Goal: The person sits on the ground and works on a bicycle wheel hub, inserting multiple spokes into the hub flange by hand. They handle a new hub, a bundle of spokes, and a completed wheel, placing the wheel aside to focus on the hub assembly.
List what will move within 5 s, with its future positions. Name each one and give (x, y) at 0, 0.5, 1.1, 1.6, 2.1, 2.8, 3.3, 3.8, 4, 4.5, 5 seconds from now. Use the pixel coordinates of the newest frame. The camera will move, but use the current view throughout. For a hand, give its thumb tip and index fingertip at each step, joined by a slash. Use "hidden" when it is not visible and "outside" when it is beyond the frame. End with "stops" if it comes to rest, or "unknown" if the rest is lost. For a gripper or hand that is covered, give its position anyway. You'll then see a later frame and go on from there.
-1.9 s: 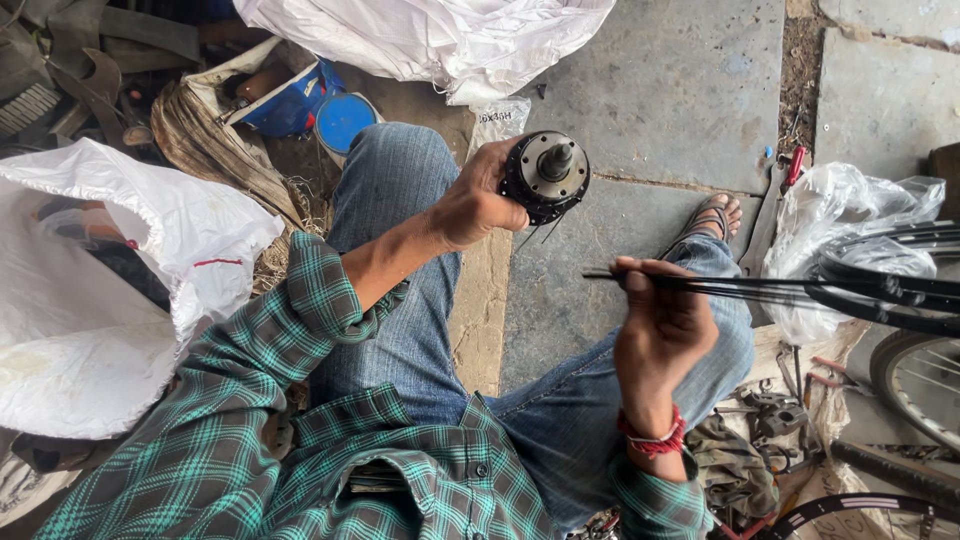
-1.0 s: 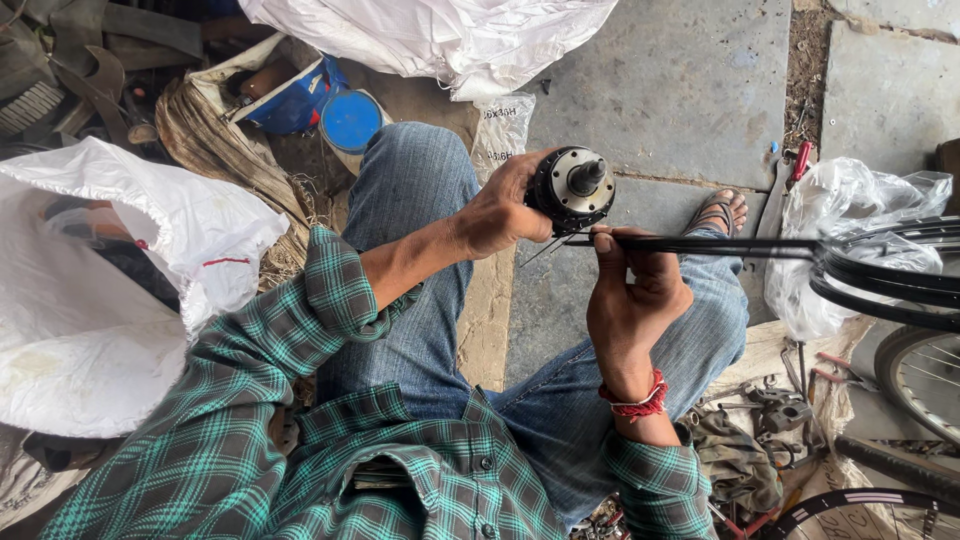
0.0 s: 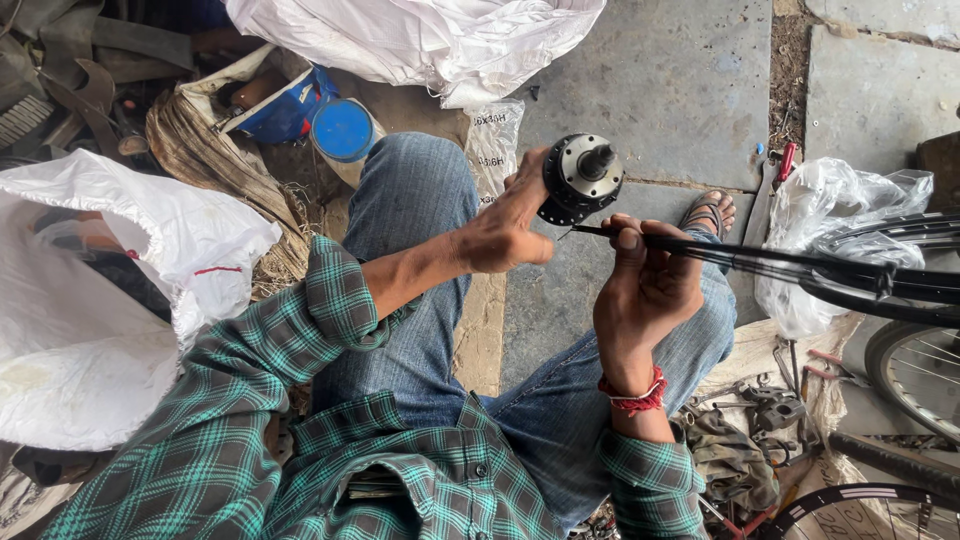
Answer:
bundle of black spokes: (742, 258) (753, 260) (733, 241) (715, 222) (701, 231) (705, 244) (589, 293) (777, 229) (776, 230) (773, 215) (767, 199)
right hand: (631, 230)/(644, 224) (642, 231)/(662, 230) (618, 221)/(639, 220) (607, 219)/(620, 221) (610, 229)/(619, 228) (589, 224)/(601, 222) (580, 289)/(585, 289) (688, 208)/(693, 211) (686, 206)/(693, 207) (676, 204)/(685, 209) (687, 205)/(706, 196)

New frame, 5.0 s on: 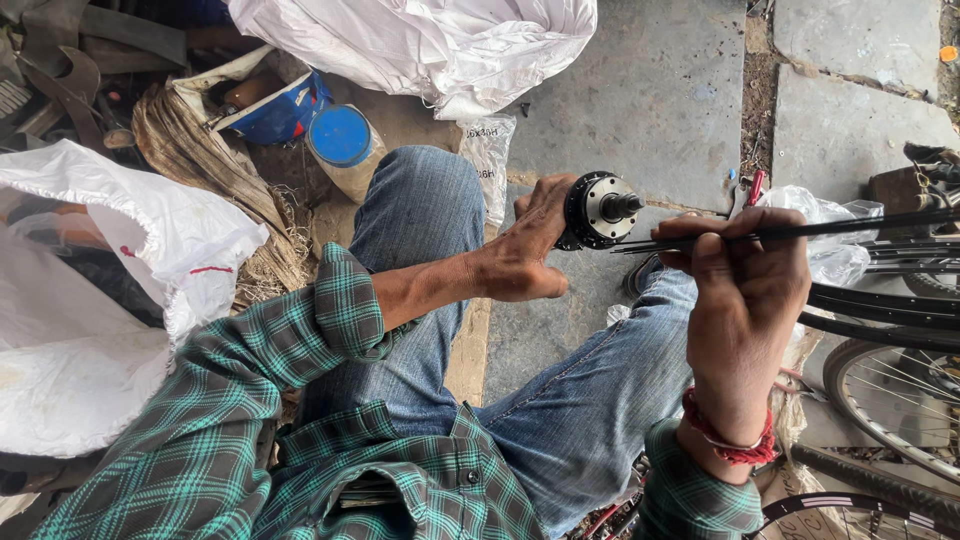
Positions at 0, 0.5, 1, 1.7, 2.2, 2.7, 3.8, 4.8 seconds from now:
black and silver bicycle hub: (600, 210) (601, 212) (600, 208) (600, 214) (596, 211) (592, 213) (588, 241) (590, 247)
bundle of black spokes: (787, 233) (661, 222) (781, 234) (761, 176) (642, 230) (675, 221) hidden (830, 276)
left hand: (556, 285)/(595, 186) (556, 287)/(594, 189) (555, 284)/(591, 183) (557, 287)/(589, 186) (557, 283)/(589, 190) (559, 287)/(588, 193) (575, 308)/(609, 210) (563, 308)/(615, 218)
right hand: (711, 231)/(730, 225) (658, 262)/(649, 255) (684, 227)/(685, 217) (656, 217)/(673, 213) (640, 241)/(637, 224) (641, 205)/(656, 195) (753, 227)/(762, 195) (696, 266)/(712, 253)

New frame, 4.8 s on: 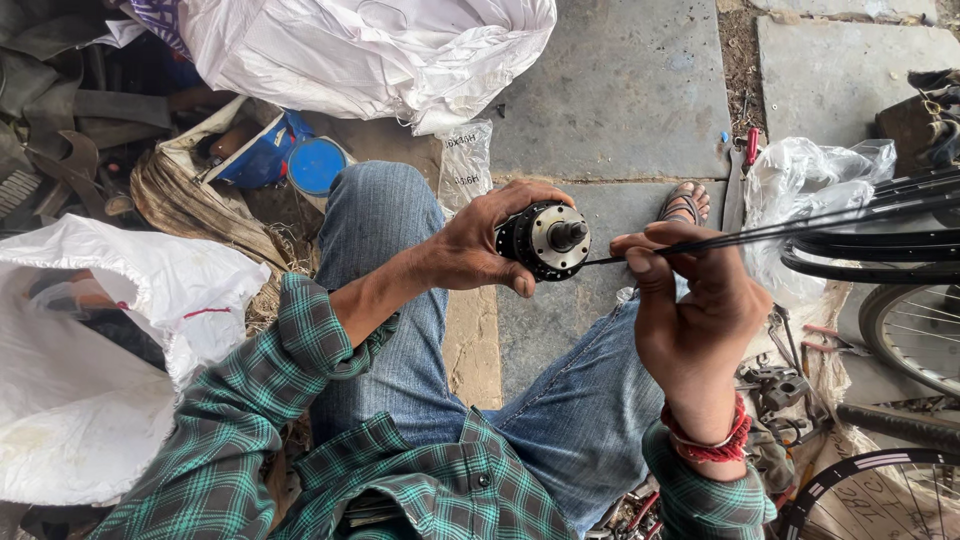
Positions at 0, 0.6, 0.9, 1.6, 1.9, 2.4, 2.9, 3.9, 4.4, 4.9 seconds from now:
black and silver bicycle hub: (546, 240) (543, 227) (545, 227) (548, 229) (547, 229) (547, 229) (555, 213) (554, 211) (534, 240) (513, 240)
bundle of black spokes: (773, 233) (726, 229) (746, 206) (736, 235) (728, 216) hidden hidden hidden hidden hidden
bundle of black spokes: hidden hidden hidden hidden hidden hidden hidden hidden (840, 415) (748, 360)
left hand: (526, 306)/(569, 207) (527, 290)/(560, 193) (530, 291)/(562, 192) (538, 296)/(565, 195) (537, 298)/(565, 195) (542, 298)/(566, 193) (545, 277)/(558, 173) (551, 280)/(557, 175) (492, 287)/(557, 202) (460, 281)/(544, 211)
right hand: (642, 245)/(654, 229) (628, 256)/(629, 244) (610, 238)/(616, 229) (604, 255)/(621, 246) (576, 253)/(590, 239) (624, 229)/(643, 177) (732, 395)/(736, 396) (654, 436)/(664, 438) (830, 379)/(851, 376) (704, 344)/(729, 345)

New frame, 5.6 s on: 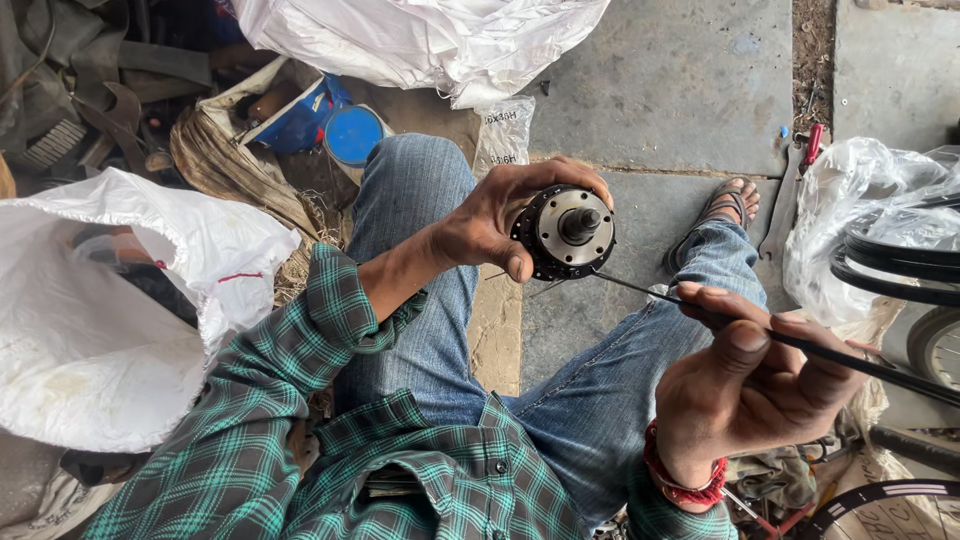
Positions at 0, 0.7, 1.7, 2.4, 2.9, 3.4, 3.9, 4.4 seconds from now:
black and silver bicycle hub: (567, 231) (572, 230) (572, 224) (568, 214) (564, 205) stops
bundle of black spokes: (780, 337) (653, 293) (768, 328) (609, 300) (729, 316) (691, 274) (710, 260) (658, 243)
left hand: (520, 287)/(598, 201) (536, 294)/(598, 197) (545, 292)/(596, 186) (553, 283)/(588, 174) (555, 278)/(576, 164) (560, 274)/(578, 163) stops
right hand: (753, 317)/(784, 321) (661, 302)/(657, 298) (700, 297)/(711, 297) (620, 302)/(611, 291) (662, 284)/(678, 282) (649, 260)/(671, 259) (636, 244)/(662, 243) (633, 290)/(608, 277)

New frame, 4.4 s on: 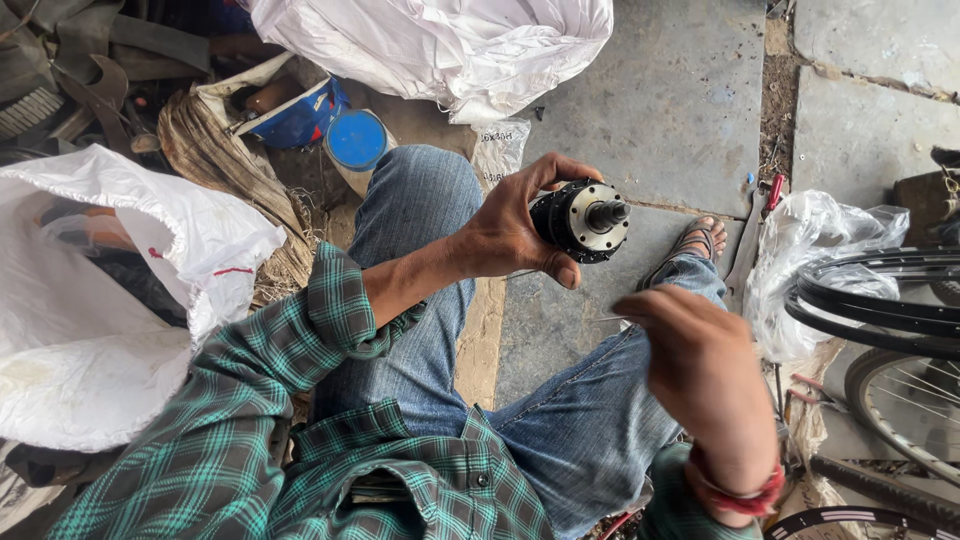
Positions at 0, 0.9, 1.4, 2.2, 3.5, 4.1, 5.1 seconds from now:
black and silver bicycle hub: (583, 220) (584, 241) (580, 220) (581, 223) (613, 216) (605, 225) (599, 240)
bundle of black spokes: (674, 264) (597, 233) (770, 291) hidden hidden hidden hidden
bundle of black spokes: hidden hidden hidden hidden (667, 464) (656, 464) (856, 341)
left hand: (577, 287)/(593, 185) (575, 311)/(612, 205) (564, 278)/(597, 188) (563, 283)/(599, 192) (596, 260)/(620, 192) (594, 287)/(614, 189) (593, 308)/(618, 206)
right hand: (645, 307)/(624, 293) (626, 251)/(614, 220) (808, 287)/(817, 284) (725, 306)/(794, 284) (632, 410)/(641, 415) (658, 477)/(667, 487) (813, 321)/(838, 324)

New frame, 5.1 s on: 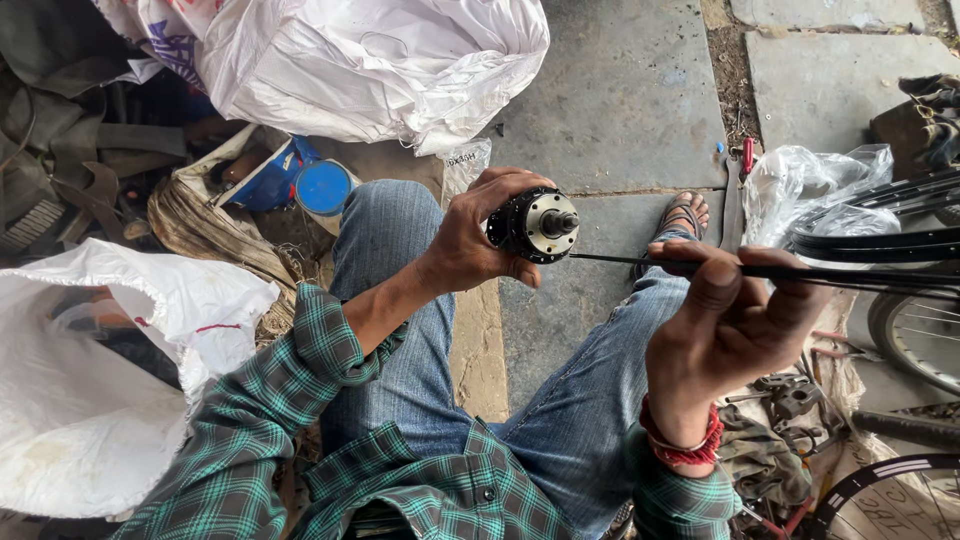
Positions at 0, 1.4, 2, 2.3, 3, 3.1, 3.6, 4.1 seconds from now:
black and silver bicycle hub: (535, 225) (532, 219) (531, 220) (530, 218) (533, 210) (535, 210) (516, 188) (520, 195)
bundle of black spokes: (773, 273) (728, 220) (696, 185) (689, 186) (682, 207) (647, 211) (686, 234) (659, 216)
left hand: (542, 292)/(548, 189) (544, 286)/(539, 184) (546, 289)/(536, 186) (547, 287)/(534, 184) (557, 274)/(529, 175) (557, 273)/(531, 174) (522, 240)/(514, 154) (525, 255)/(521, 160)
right hand: (728, 262)/(755, 261) (684, 211)/(692, 215) (659, 187)/(669, 194) (670, 189)/(678, 178) (646, 209)/(646, 201) (628, 216)/(624, 206) (629, 229)/(621, 217) (608, 213)/(599, 210)

